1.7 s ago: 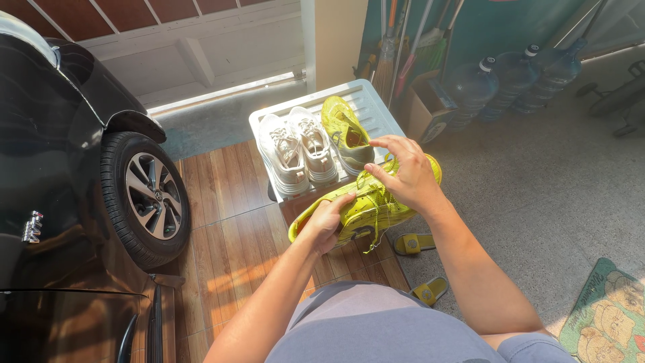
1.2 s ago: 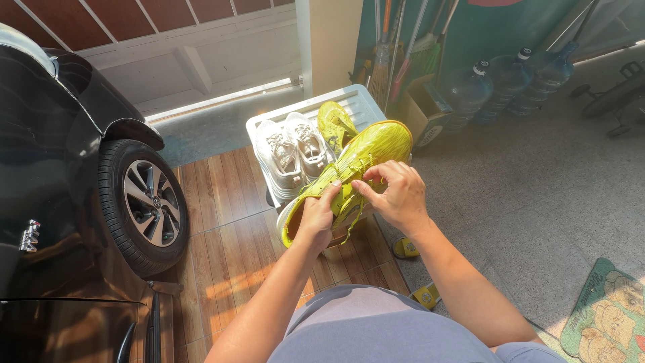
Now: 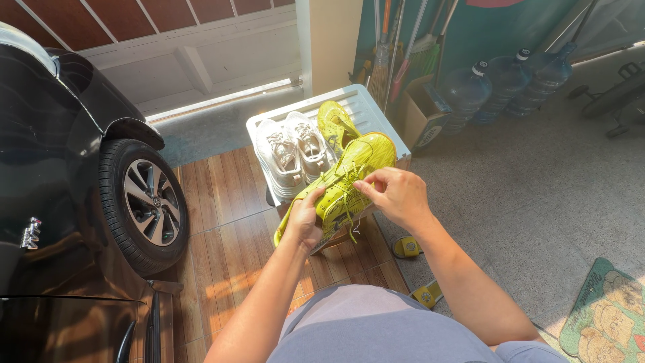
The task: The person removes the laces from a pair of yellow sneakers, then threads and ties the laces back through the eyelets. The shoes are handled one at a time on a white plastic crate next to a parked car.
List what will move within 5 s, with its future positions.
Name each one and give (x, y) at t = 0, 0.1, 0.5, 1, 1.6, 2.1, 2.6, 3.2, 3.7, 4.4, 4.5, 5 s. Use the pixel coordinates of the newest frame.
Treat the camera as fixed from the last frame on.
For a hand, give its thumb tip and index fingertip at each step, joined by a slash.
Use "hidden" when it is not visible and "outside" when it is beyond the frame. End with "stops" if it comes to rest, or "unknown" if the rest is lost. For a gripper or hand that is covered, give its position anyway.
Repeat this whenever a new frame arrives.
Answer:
yellow sneaker: (341, 188) (342, 186) (343, 193) (340, 190) (346, 197) (346, 198) (348, 197) (349, 211) (351, 224) (354, 212) (354, 213) (358, 214)
yellow shoelace: (350, 188) (348, 185) (357, 175) (351, 178) (364, 182) (362, 181) (364, 180) (358, 195) (352, 210) (372, 207) stops
left hand: (321, 187)/(333, 181) (323, 187)/(334, 183) (326, 194)/(334, 189) (327, 192)/(333, 188) (328, 194)/(341, 189) (329, 192)/(341, 188) (342, 209)/(347, 188) (348, 212)/(352, 197) (343, 199)/(354, 207) (353, 218)/(346, 197) (353, 217)/(345, 195) (360, 216)/(352, 195)
right hand: (358, 187)/(369, 188) (352, 184)/(365, 188) (394, 138)/(390, 137) (349, 187)/(361, 195) (368, 173)/(379, 178) (365, 186)/(368, 184) (360, 191)/(360, 188) (355, 207)/(354, 200) (356, 230)/(355, 221) (363, 197)/(361, 202) (366, 194)/(363, 198) (365, 197)/(363, 194)

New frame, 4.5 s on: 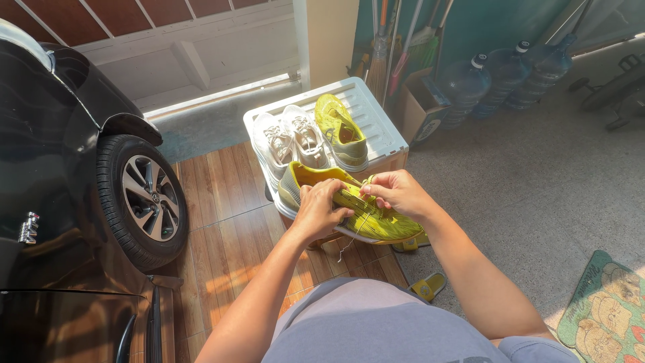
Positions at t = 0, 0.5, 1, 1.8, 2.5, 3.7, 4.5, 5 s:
yellow sneaker: (353, 208) (357, 209) (354, 206) (338, 168) (316, 165) (322, 163) (331, 160) (347, 150)
yellow shoelace: (371, 202) (374, 202) (373, 205) (352, 159) (343, 180) (332, 160) (350, 159) (362, 144)
left hand: (352, 212)/(344, 190) (359, 211)/(351, 190) (358, 210)/(354, 191) (339, 184)/(328, 179) (315, 179)/(309, 175) (321, 180)/(315, 175) (333, 180)/(331, 176) (341, 189)/(325, 188)
right hand: (365, 188)/(362, 193) (364, 192)/(362, 189) (361, 196)/(359, 195) (349, 185)/(354, 180) (385, 165)/(383, 172) (338, 186)/(342, 178) (346, 168)/(347, 184) (358, 162)/(356, 174)

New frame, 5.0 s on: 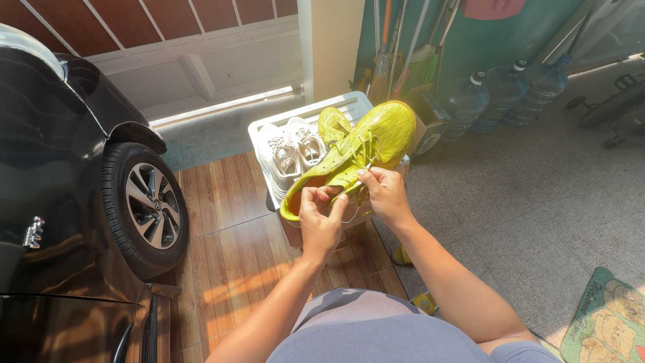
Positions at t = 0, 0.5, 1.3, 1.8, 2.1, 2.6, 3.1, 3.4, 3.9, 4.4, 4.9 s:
yellow sneaker: (349, 159) (357, 150) (327, 168) (347, 184) (349, 182) (351, 184) (324, 171) (318, 176) (311, 187) (304, 190) (306, 183)
yellow shoelace: (363, 153) (371, 152) (362, 181) (360, 183) (366, 186) (362, 189) (338, 178) (326, 179) (322, 187) (319, 187) (325, 178)
left hand: (342, 196)/(326, 196) (316, 169)/(330, 163) (300, 182)/(312, 176) (340, 192)/(344, 186) (342, 194)/(342, 187) (337, 193)/(342, 190) (300, 181)/(313, 174) (293, 191)/(306, 184) (294, 194)/(304, 188) (302, 194)/(307, 186) (295, 187)/(308, 179)
right hand: (359, 171)/(356, 183) (369, 172)/(369, 184) (390, 168)/(381, 154) (360, 176)/(357, 167) (374, 179)/(376, 170) (353, 197)/(346, 190) (337, 188)/(340, 184) (316, 195)/(322, 192) (310, 205)/(312, 203) (316, 198)/(312, 195) (321, 192)/(316, 187)

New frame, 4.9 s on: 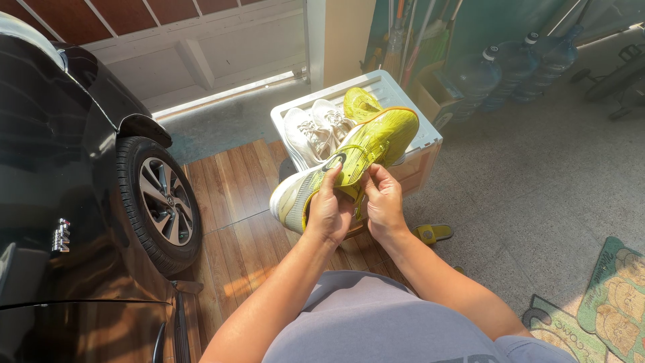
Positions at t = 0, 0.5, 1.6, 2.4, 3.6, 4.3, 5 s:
yellow sneaker: (347, 163) (341, 162) (339, 201) (336, 202) (346, 202) (345, 204) (324, 200)
yellow shoelace: (365, 158) (359, 157) (357, 202) (354, 195) (366, 192) (362, 201) (344, 187)
left hand: (337, 168)/(347, 160) (328, 167)/(336, 161) (336, 186)/(343, 187) (329, 188)/(335, 188) (332, 196)/(344, 196) (336, 198)/(345, 198) (318, 190)/(327, 192)
right hand: (361, 173)/(356, 168) (359, 171)/(357, 164) (357, 190)/(354, 183) (344, 190)/(347, 173) (365, 151)/(371, 145) (353, 184)/(361, 178) (360, 159)/(363, 165)

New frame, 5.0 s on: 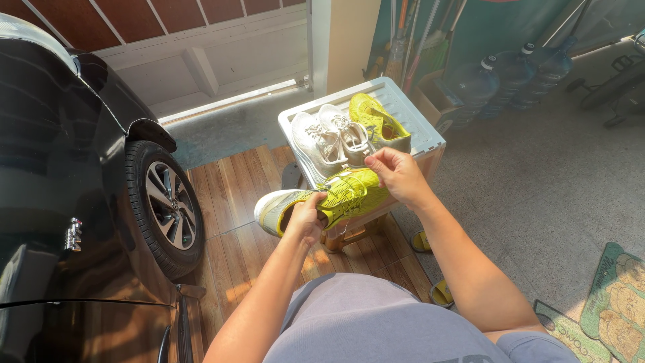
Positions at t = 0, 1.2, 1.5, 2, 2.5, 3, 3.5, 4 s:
yellow sneaker: (328, 202) (313, 200) (311, 190) (328, 179) (341, 177) (342, 178) (339, 186) (344, 190)
yellow shoelace: (349, 189) (388, 169) (399, 164) (369, 176) (349, 178) (349, 177) (345, 182) (350, 177)
left hand: (323, 192)/(330, 194) (299, 191)/(307, 191) (291, 184)/(301, 181) (306, 173)/(315, 171) (312, 176)/(327, 175) (313, 176)/(329, 174) (315, 177)/(329, 175) (341, 193)/(317, 170)
right hand: (364, 161)/(367, 167) (460, 115)/(442, 117) (489, 118)/(469, 111) (400, 147)/(393, 146) (359, 180)/(358, 180) (353, 197)/(348, 185) (350, 201)/(352, 194) (353, 190)/(356, 185)

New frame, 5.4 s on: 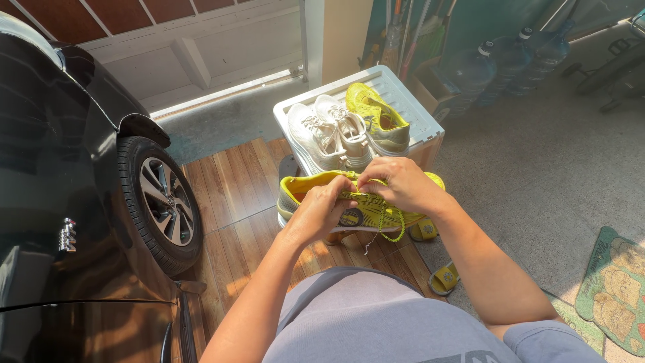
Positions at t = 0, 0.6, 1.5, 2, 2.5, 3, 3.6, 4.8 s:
yellow sneaker: (358, 204) (359, 215) (365, 214) (369, 204) (358, 183) (358, 181) (350, 168) (345, 147)
yellow shoelace: (381, 210) (389, 219) (392, 218) (394, 211) (382, 189) (376, 187) (360, 148) (351, 137)
left hand: (355, 203)/(352, 190) (360, 212)/(364, 198) (357, 210)/(353, 191) (362, 190)/(354, 167) (352, 175)/(342, 157) (352, 171)/(339, 155) (342, 167)/(331, 147) (337, 159)/(319, 143)
right hand: (365, 191)/(360, 184) (368, 201)/(363, 198) (366, 202)/(366, 201) (370, 190)/(368, 189) (363, 159)/(361, 166) (362, 162)/(359, 154) (357, 166)/(360, 165) (360, 173)/(367, 174)

